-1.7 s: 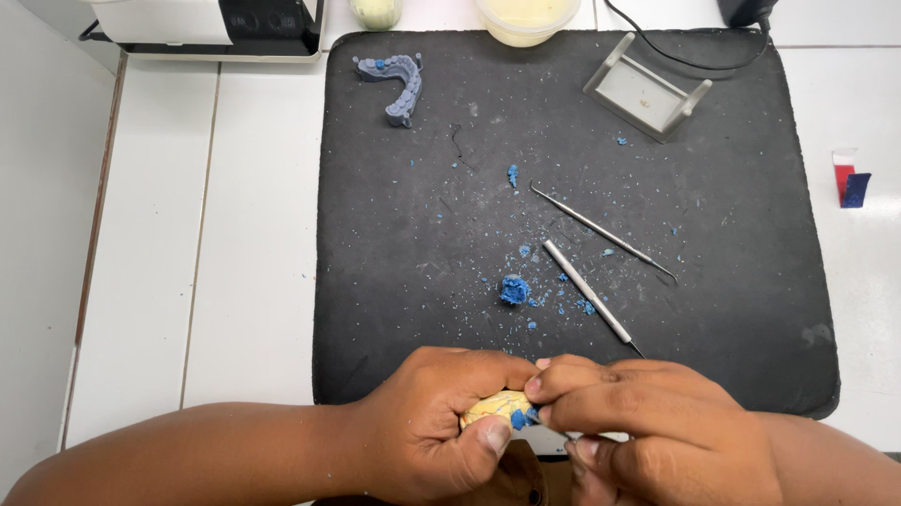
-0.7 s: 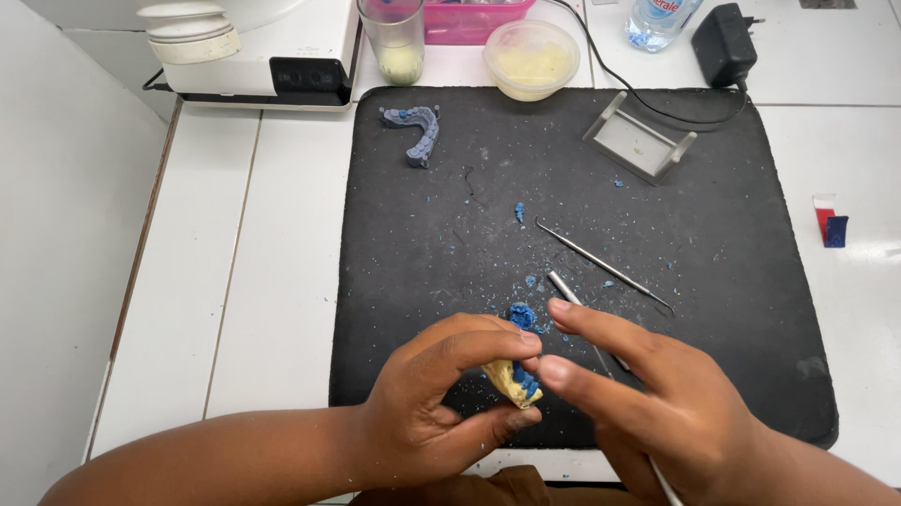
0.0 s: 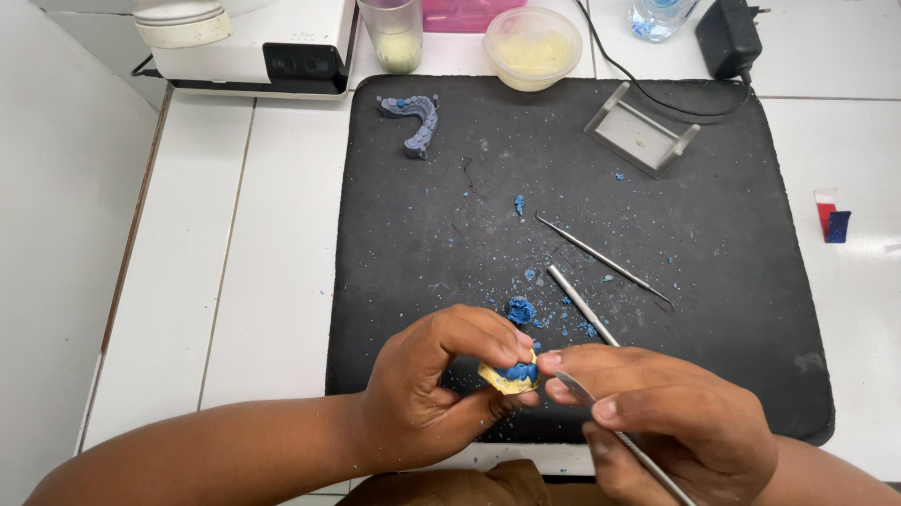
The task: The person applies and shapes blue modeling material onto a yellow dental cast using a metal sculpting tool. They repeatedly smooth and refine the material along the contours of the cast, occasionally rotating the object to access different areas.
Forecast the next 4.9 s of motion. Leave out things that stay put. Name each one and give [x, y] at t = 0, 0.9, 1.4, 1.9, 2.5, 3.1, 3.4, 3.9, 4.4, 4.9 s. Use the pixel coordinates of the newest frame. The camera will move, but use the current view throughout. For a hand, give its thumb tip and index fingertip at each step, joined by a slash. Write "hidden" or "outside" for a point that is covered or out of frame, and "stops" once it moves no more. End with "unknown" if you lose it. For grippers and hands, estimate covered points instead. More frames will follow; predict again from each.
yellow dental cast with blue wax: [510, 375] [514, 387] [516, 390] [518, 392] [514, 380] [507, 389] [509, 395] [522, 406] [524, 412] [524, 427]
metal sculpting tool with flat blade: [636, 453] [620, 452] [620, 455] [635, 447] [656, 446] [638, 447] [634, 453] [637, 454] [632, 461] [624, 465]
left hand: [530, 401]/[504, 357] [532, 404]/[510, 373] [532, 401]/[508, 376] [534, 410]/[511, 379] [529, 422]/[515, 356] [534, 428]/[526, 369] [532, 424]/[530, 374] [529, 428]/[528, 386] [535, 428]/[526, 392] [532, 424]/[528, 406]
right hand: [596, 426]/[605, 404] [573, 414]/[591, 420] [567, 419]/[587, 427] [587, 431]/[595, 429] [593, 425]/[606, 417] [589, 423]/[599, 425] [586, 425]/[605, 432] [582, 419]/[602, 431] [586, 419]/[608, 422] [580, 436]/[608, 439]

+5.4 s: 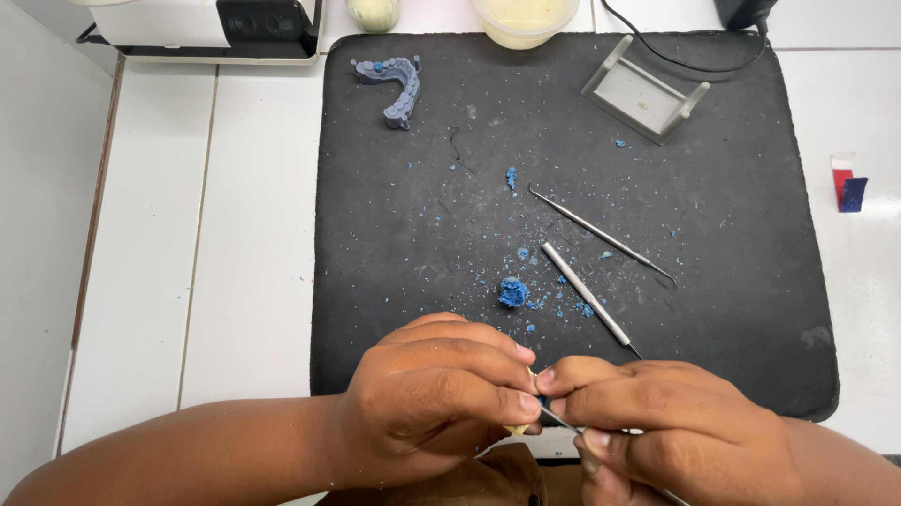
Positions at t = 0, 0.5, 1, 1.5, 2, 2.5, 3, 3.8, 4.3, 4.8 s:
yellow dental cast with blue wax: [518, 427] [517, 420] [518, 418] [518, 415] [497, 401] [487, 397] [480, 411] [485, 412] stops
metal sculpting tool with flat blade: [626, 464] [627, 464] [626, 463] [628, 461] [646, 465] [633, 459] [601, 464] [588, 461] [590, 463] [607, 473]
left hand: [527, 420]/[522, 409] [524, 425]/[520, 405] [523, 428]/[514, 404] [522, 428]/[520, 398] [475, 397]/[522, 354] [514, 438]/[529, 380] [513, 444]/[508, 406] [517, 441]/[519, 397] [520, 442]/[515, 402] [520, 439]/[511, 412]
right hand: [575, 445]/[612, 453] [570, 430]/[601, 442] [573, 435]/[615, 450] [582, 447]/[610, 445] [582, 446]/[593, 433] [575, 428]/[580, 422] [561, 452]/[589, 457] [547, 430]/[587, 457] [544, 423]/[592, 459] [563, 461]/[578, 454]

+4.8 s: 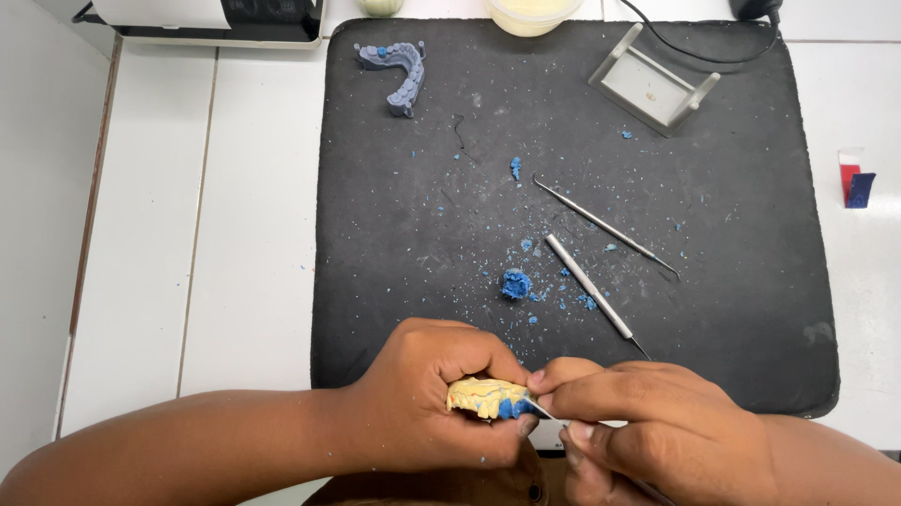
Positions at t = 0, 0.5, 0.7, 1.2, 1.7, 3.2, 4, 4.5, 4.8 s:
yellow dental cast with blue wax: [490, 398] [489, 395] [488, 394] [486, 401] [489, 408] [479, 350] [506, 344] [505, 362] [502, 360]
metal sculpting tool with flat blade: [608, 464] [618, 468] [612, 475] [608, 473] [597, 467] [638, 434] [704, 399] [663, 438] [658, 437]
left hand: [523, 429]/[514, 402] [528, 438]/[518, 421] [525, 436]/[516, 416] [523, 436]/[517, 411] [527, 442]/[521, 400] [524, 378]/[524, 344] [514, 406]/[526, 292] [525, 406]/[518, 327] [524, 398]/[517, 327]
right hand: [565, 451]/[579, 445] [560, 435]/[590, 436] [555, 449]/[587, 445] [569, 460]/[587, 456] [559, 457]/[593, 459] [591, 361]/[518, 342] [640, 367]/[650, 348] [605, 416]/[622, 406] [604, 422]/[622, 412]

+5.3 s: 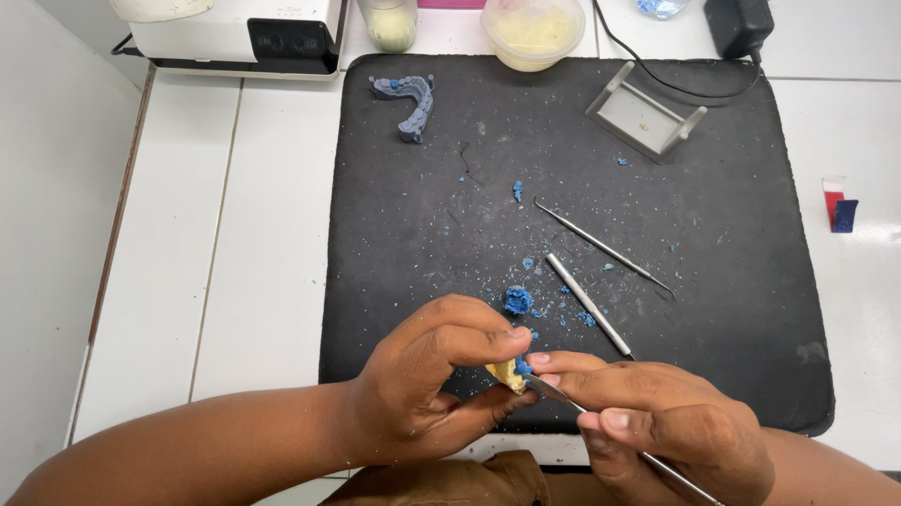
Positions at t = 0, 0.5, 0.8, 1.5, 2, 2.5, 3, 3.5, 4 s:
yellow dental cast with blue wax: [510, 372] [511, 371] [512, 372] [514, 372] [519, 358] [521, 317] [562, 327] [580, 330] [602, 305]
metal sculpting tool with flat blade: [642, 454] [640, 458] [650, 452] [650, 453] [706, 433] [606, 363] [628, 377] [638, 376] [655, 352]
left hand: [532, 404]/[523, 345] [530, 398]/[525, 343] [532, 416]/[521, 334] [533, 417]/[519, 345] [531, 403]/[528, 320] [520, 352]/[515, 285] [530, 334]/[533, 307] [511, 319]/[507, 311] [484, 295]/[479, 314]
right hand: [591, 423]/[609, 410] [580, 427]/[600, 402] [603, 420]/[625, 402] [592, 425]/[611, 403] [617, 395]/[636, 369] [551, 399]/[554, 332] [578, 379]/[588, 350] [596, 373]/[599, 341] [604, 349]/[614, 320]

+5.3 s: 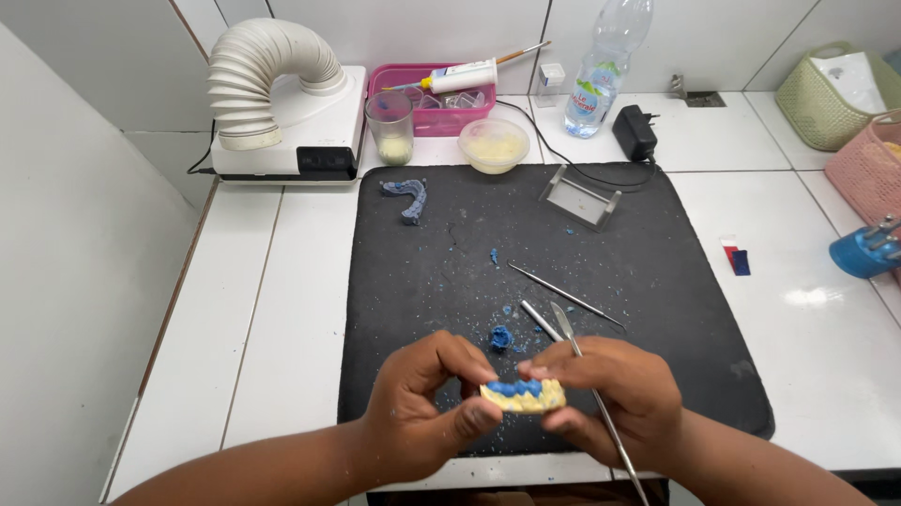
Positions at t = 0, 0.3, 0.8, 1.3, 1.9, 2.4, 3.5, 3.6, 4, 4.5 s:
yellow dental cast with blue wax: [522, 395] [518, 395] [503, 337] [508, 334] [495, 326] [500, 328] [496, 330] [493, 332] [487, 312] [485, 318]
metal sculpting tool with flat blade: [601, 408] [591, 386] [573, 375] [583, 365] [600, 392] [591, 402] [598, 388] [613, 384] [658, 327] [636, 339]
left hand: [486, 420]/[481, 387] [491, 423]/[501, 383] [505, 386]/[505, 353] [490, 369]/[499, 340] [475, 342]/[483, 303] [477, 345]/[488, 308] [472, 346]/[482, 309] [471, 345]/[483, 309] [465, 328]/[473, 295] [457, 330]/[464, 291]
right hand: [548, 423]/[544, 375] [538, 417]/[538, 374] [519, 381]/[521, 350] [536, 349]/[540, 333] [544, 359]/[541, 344] [528, 380]/[538, 373] [544, 364]/[552, 353] [558, 347]/[563, 338] [612, 303]/[624, 285] [595, 316]/[586, 317]

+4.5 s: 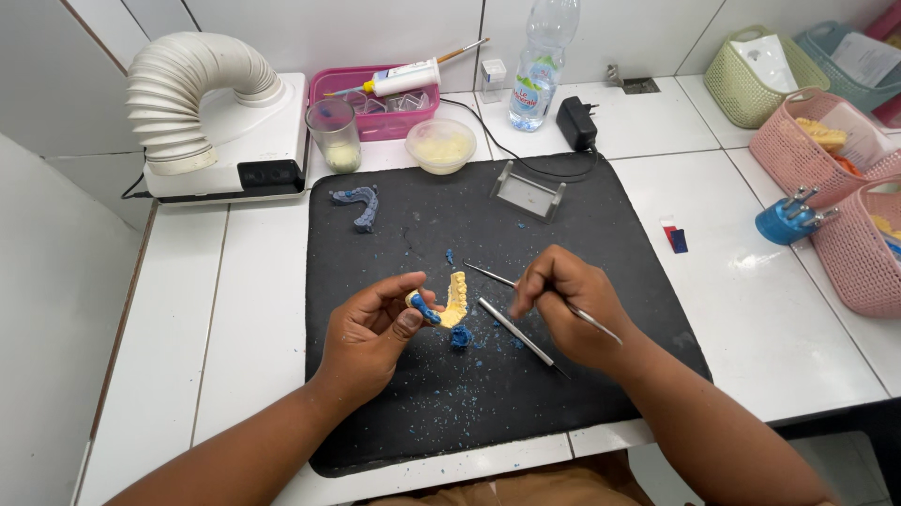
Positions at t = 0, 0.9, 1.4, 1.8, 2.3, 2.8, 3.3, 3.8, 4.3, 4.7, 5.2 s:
yellow dental cast with blue wax: [443, 305] [464, 324] [455, 329] [451, 330] [450, 333] [450, 336] [450, 338] [441, 320] [458, 325] [447, 360] [465, 393]
metal sculpting tool with flat blade: [580, 312] [538, 350] [538, 349] [589, 333] [575, 382] [574, 392] [569, 397] [570, 276] [576, 342] [562, 406] [540, 390]
left hand: [417, 317]/[423, 281] [445, 340]/[443, 325] [442, 341]/[466, 325] [443, 340]/[461, 322] [451, 355]/[461, 327] [455, 365]/[462, 332] [455, 364]/[464, 338] [418, 301]/[452, 296] [448, 328]/[459, 305] [445, 378]/[442, 346] [444, 389]/[474, 336]
right hand: [544, 295]/[534, 295] [495, 332]/[481, 308] [487, 350]/[473, 317] [574, 320]/[542, 318] [511, 366]/[527, 350] [505, 367]/[518, 363] [500, 371]/[517, 373] [526, 266]/[519, 264] [513, 321]/[518, 313] [494, 385]/[505, 376] [481, 374]/[486, 360]

